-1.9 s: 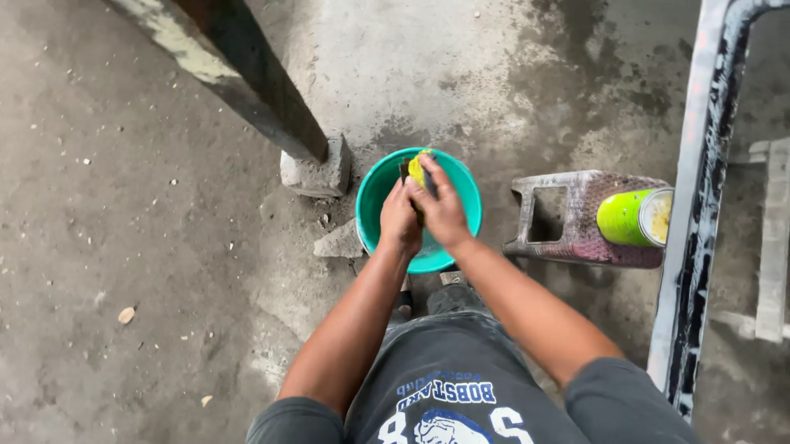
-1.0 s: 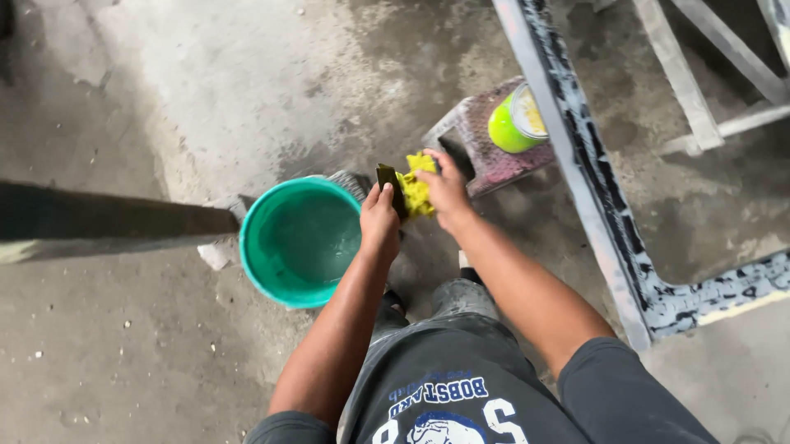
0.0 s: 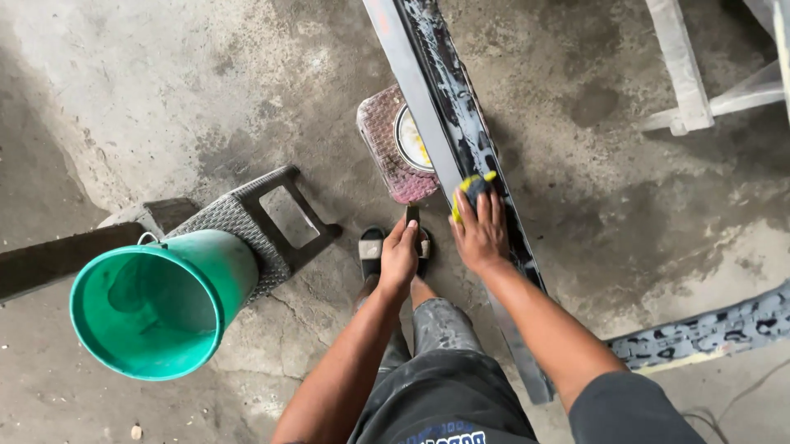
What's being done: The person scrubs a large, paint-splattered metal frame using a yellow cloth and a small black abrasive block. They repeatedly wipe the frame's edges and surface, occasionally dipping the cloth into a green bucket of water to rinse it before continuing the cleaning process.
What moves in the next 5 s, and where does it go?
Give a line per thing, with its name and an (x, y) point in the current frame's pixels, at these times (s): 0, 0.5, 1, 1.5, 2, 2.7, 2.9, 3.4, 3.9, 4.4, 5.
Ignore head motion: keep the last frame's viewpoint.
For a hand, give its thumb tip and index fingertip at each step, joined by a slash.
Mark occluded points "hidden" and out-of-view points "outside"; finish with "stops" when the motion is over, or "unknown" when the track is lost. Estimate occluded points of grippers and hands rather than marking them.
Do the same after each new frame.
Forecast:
yellow and grey cloth: (472, 194) (431, 58) (486, 160) (467, 121) (471, 144) (483, 172) (482, 171) (481, 173) (483, 175) (485, 176) (495, 199)
black abrasive block: (412, 218) (408, 202) (433, 158) (431, 80) (417, 75) (442, 163) (426, 88) (420, 89) (429, 79) (439, 97) (469, 187)
left hand: (413, 225)/(418, 214) (409, 212)/(409, 193) (437, 167)/(429, 143) (432, 103)/(428, 70) (443, 100)/(432, 69) (464, 184)/(455, 154) (444, 112)/(437, 82) (443, 119)/(434, 88) (443, 104)/(436, 72) (445, 124)/(447, 92) (477, 229)/(473, 193)
right hand: (452, 222)/(458, 190) (413, 100)/(414, 54) (475, 201)/(468, 167) (460, 154)/(458, 121) (459, 172)/(463, 144) (471, 205)/(471, 174) (469, 204)/(471, 176) (468, 205)/(469, 175) (469, 207)/(471, 176) (472, 208)/(473, 176) (484, 233)/(486, 202)

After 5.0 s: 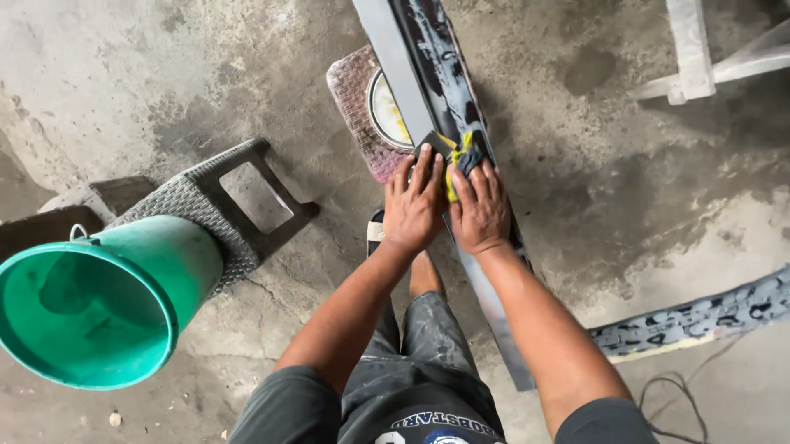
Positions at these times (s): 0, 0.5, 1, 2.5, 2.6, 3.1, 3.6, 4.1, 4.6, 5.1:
yellow and grey cloth: (464, 162) (457, 242) (437, 329) (689, 300) (671, 303) (690, 288) outside outside outside outside
black abrasive block: (433, 149) (433, 223) (417, 319) (460, 313) (485, 319) (545, 316) (609, 289) (657, 289) (665, 288) (660, 268)
left hand: (445, 197)/(438, 156) (441, 259)/(435, 228) (425, 349)/(418, 324) (470, 334)/(461, 313) (507, 338)/(490, 319) (552, 336)/(537, 323) (610, 310)/(617, 285) (693, 308)/(668, 287) (707, 299)/(674, 285) (716, 282)/(678, 260)
right hand: (452, 201)/(453, 165) (451, 280)/(450, 254) (439, 357)/(429, 340) (684, 317)/(695, 297) (656, 319)/(667, 301) (697, 306)/(683, 296) outside outside outside outside

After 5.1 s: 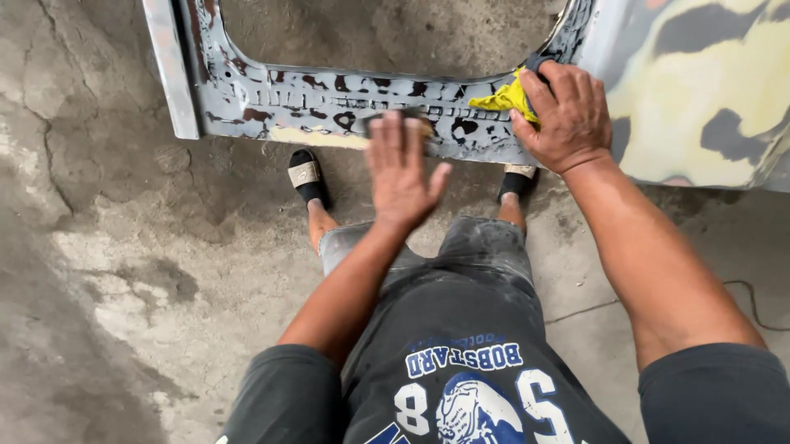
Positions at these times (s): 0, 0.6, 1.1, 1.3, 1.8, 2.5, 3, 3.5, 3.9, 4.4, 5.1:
yellow and grey cloth: (513, 92) (505, 89) (510, 91) (514, 92) (522, 87) (517, 82) (519, 86) (521, 86) stops
black abrasive block: (396, 125) (464, 142) (453, 136) (372, 125) (384, 125) (457, 126) (433, 108) (449, 113) (479, 112) (445, 128) (421, 135)
left hand: (444, 167)/(413, 119) (489, 203)/(484, 151) (477, 190)/(470, 138) (419, 164)/(387, 118) (436, 162)/(396, 118) (480, 186)/(471, 130) (475, 162)/(444, 102) (480, 160)/(469, 100) (513, 177)/(496, 112) (485, 187)/(464, 128) (439, 192)/(438, 140)
right hand: (512, 113)/(524, 76) (511, 111)/(527, 73) (515, 111)/(528, 69) (517, 111)/(532, 68) (518, 108)/(534, 62) (519, 103)/(533, 56) (525, 105)/(534, 58) (533, 104)/(537, 56) (531, 105)/(537, 58) (531, 104)/(536, 58) (533, 106)/(543, 59)

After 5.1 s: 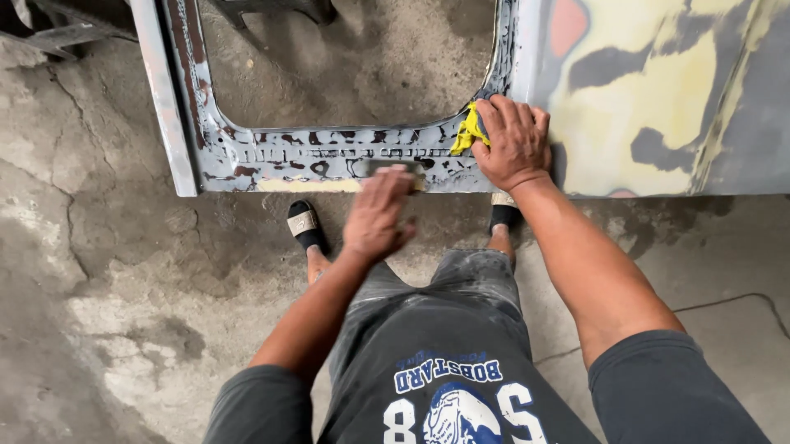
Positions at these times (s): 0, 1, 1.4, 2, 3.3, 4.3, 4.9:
black abrasive block: (391, 173) (427, 179) (468, 179) (440, 173) (393, 172) (377, 187) (335, 189)
left hand: (411, 220)/(407, 175) (424, 230)/(443, 200) (471, 234)/(492, 202) (444, 230)/(453, 185) (431, 218)/(406, 162) (398, 227)/(382, 182) (377, 227)/(347, 186)

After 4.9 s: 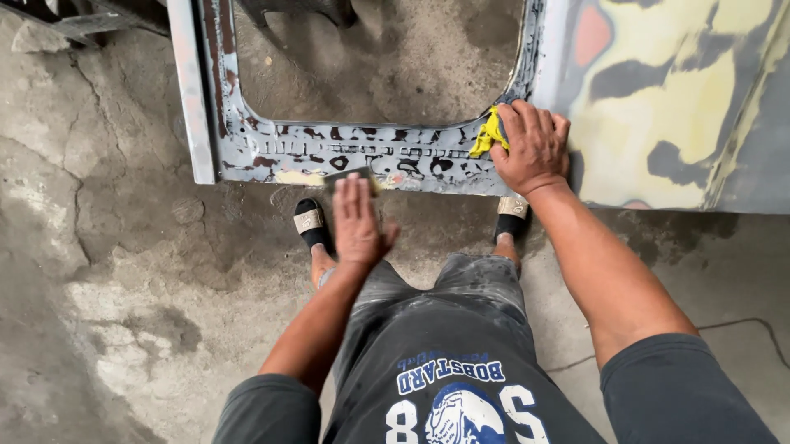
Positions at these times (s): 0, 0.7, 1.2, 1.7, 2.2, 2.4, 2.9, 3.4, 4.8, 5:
yellow and grey cloth: (490, 132) (432, 145) (429, 156) (428, 160) (430, 156) (419, 153) (425, 148) (422, 149) (370, 124) (370, 124)
black abrasive block: (351, 183) (411, 179) (395, 184) (347, 160) (346, 146) (302, 151) (314, 169) (326, 155) (390, 158) (398, 158)
left hand: (390, 222)/(363, 179) (435, 233)/(426, 185) (420, 240)/(406, 185) (385, 201)/(348, 150) (378, 190)/(355, 139) (351, 183)/(305, 147) (315, 208)/(321, 168) (319, 181)/(326, 163) (380, 166)/(384, 152) (398, 167)/(402, 156)
right hand: (498, 144)/(499, 107) (434, 161)/(434, 128) (429, 170)/(432, 140) (428, 171)/(430, 141) (432, 171)/(435, 138) (424, 173)/(420, 139) (434, 163)/(432, 133) (417, 141)/(430, 125) (393, 164)/(404, 154) (406, 163)/(415, 154)

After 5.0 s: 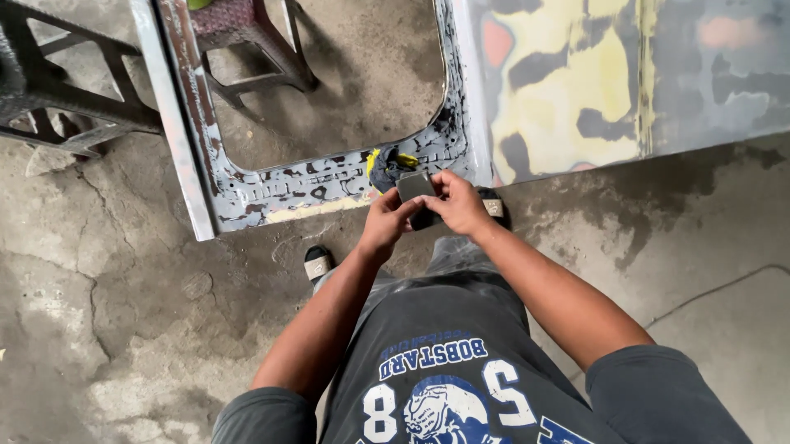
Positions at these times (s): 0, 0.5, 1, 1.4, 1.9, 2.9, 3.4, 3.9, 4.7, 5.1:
yellow and grey cloth: (389, 165) (389, 165) (394, 180) (469, 78) (491, 125) (526, 31) stops
black abrasive block: (416, 195) (448, 134) (373, 177) (378, 178) (443, 156) (478, 131) (477, 116) (476, 119) (471, 84) (480, 135)
left hand: (419, 203)/(419, 193) (455, 153)/(446, 145) (378, 184)/(371, 176) (381, 191)/(377, 182) (450, 167)/(439, 154) (489, 151)/(479, 127) (487, 135)/(478, 112) (485, 140)/(475, 118) (479, 103)/(469, 81) (486, 156)/(479, 133)
right hand: (424, 198)/(429, 189) (476, 165)/(467, 142) (406, 196)/(391, 187) (464, 103)/(463, 90) (489, 132)/(484, 108) (515, 55)/(527, 20) (516, 55)/(530, 15) stops

